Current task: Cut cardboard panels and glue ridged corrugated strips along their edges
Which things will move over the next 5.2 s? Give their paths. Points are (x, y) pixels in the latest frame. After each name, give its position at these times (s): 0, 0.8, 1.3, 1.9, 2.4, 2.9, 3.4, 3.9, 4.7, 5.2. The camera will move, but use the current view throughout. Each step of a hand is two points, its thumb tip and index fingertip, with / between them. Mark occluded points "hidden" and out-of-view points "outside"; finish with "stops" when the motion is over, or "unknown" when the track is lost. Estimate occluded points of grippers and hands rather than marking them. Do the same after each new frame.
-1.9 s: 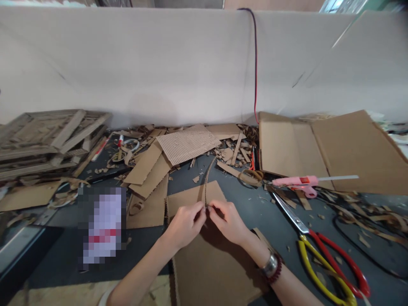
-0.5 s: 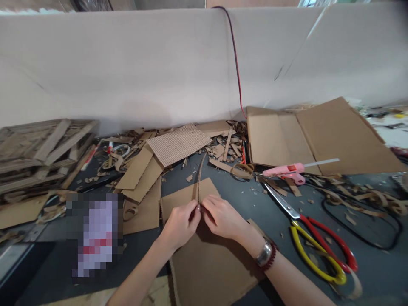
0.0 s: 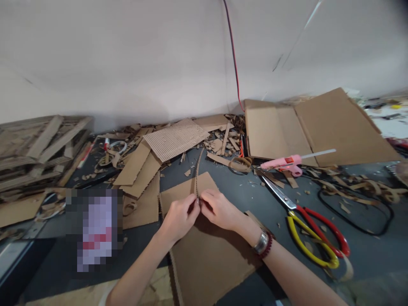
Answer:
right hand: (202, 202)/(205, 209) (203, 200)/(205, 208) (202, 201)/(207, 208) (202, 200)/(204, 207) (201, 198)/(206, 207) (201, 198)/(206, 208) (202, 201)/(202, 209) (202, 199)/(205, 207) (204, 199)/(197, 203) (203, 201)/(194, 199)

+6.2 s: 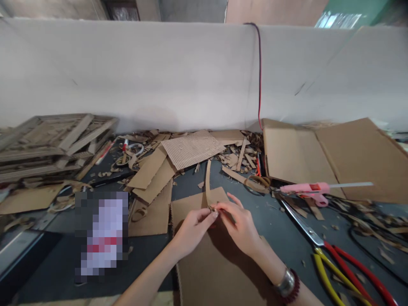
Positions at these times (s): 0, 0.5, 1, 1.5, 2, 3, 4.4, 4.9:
left hand: (219, 212)/(225, 221) (219, 214)/(223, 228) (220, 215)/(221, 232) (222, 212)/(226, 222) (220, 211)/(228, 217) (221, 213)/(225, 224) (221, 216)/(224, 233) (225, 216)/(230, 226)

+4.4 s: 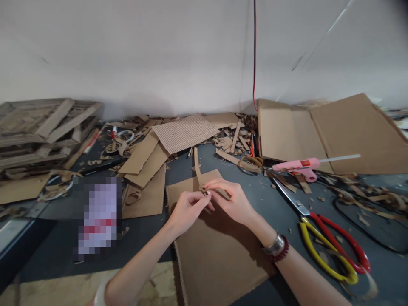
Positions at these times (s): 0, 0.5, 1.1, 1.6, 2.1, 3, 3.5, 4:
narrow corrugated cardboard strip: (199, 175) (201, 177) (202, 179) (207, 186) (201, 183) (204, 188) stops
left hand: (212, 195)/(215, 211) (215, 195)/(221, 204) (218, 203)/(221, 214) (221, 212)/(226, 223) (214, 194)/(215, 209) (218, 202)/(221, 214) (219, 207)/(222, 219) (215, 195)/(213, 213)
right hand: (211, 192)/(205, 193) (212, 189)/(208, 192) (214, 184)/(213, 188) (217, 181)/(217, 185) (209, 191)/(205, 197) (213, 187)/(219, 198) (214, 189)/(212, 188) (211, 191)/(206, 196)

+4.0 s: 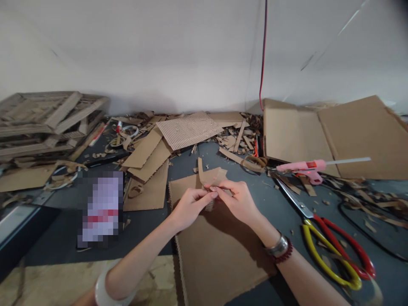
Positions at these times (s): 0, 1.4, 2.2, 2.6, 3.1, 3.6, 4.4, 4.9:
narrow corrugated cardboard strip: (204, 183) (213, 197) (211, 194) (208, 185) (208, 180) stops
left hand: (217, 192)/(214, 209) (227, 202)/(225, 203) (222, 196)/(222, 189) (220, 192)/(217, 195) (208, 184)/(209, 185) (210, 187)/(211, 186) (210, 187)/(210, 187) (211, 189)/(215, 189)
right hand: (213, 188)/(208, 193) (218, 182)/(212, 188) (252, 165)/(247, 152) (219, 188)/(209, 182) (219, 186)/(208, 179) (218, 186)/(210, 181) (217, 187)/(209, 183) (217, 187)/(210, 184)

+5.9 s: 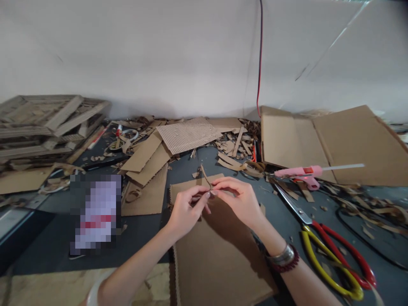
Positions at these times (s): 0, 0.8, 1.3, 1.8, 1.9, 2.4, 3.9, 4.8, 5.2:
narrow corrugated cardboard strip: (208, 184) (211, 185) (211, 186) (209, 191) (211, 189) (211, 188) (212, 191) (221, 195) (216, 200)
left hand: (211, 193)/(213, 194) (212, 193)/(214, 192) (210, 192)/(211, 190) (210, 193)/(211, 194) (211, 193)/(211, 194) (214, 195)/(213, 195) (214, 192)/(209, 189) (224, 197)/(215, 192) (219, 206)/(213, 204)
right hand: (214, 191)/(214, 192) (217, 186)/(216, 191) (218, 187)/(212, 185) (217, 192)/(207, 188) (217, 192)/(209, 189) (217, 191)/(212, 191) (219, 193)/(210, 192) (227, 196)/(217, 195) (223, 204)/(215, 203)

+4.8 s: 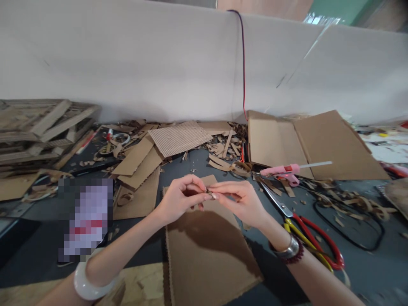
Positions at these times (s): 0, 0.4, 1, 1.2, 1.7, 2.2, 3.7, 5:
narrow corrugated cardboard strip: (209, 194) (206, 200) (199, 201) (199, 199) (198, 201) (199, 201) (210, 219) (210, 221)
left hand: (212, 196)/(204, 192) (208, 205)/(203, 204) (207, 207)/(204, 207) (207, 205)/(203, 205) (207, 206)/(205, 207) (208, 206)/(204, 209) (218, 225)/(217, 221) (216, 228)/(221, 231)
right hand: (214, 195)/(205, 194) (212, 203)/(204, 202) (209, 203)/(200, 203) (209, 201)/(201, 199) (209, 203)/(205, 200) (208, 200)/(204, 203) (211, 205)/(209, 209) (215, 217)/(210, 221)

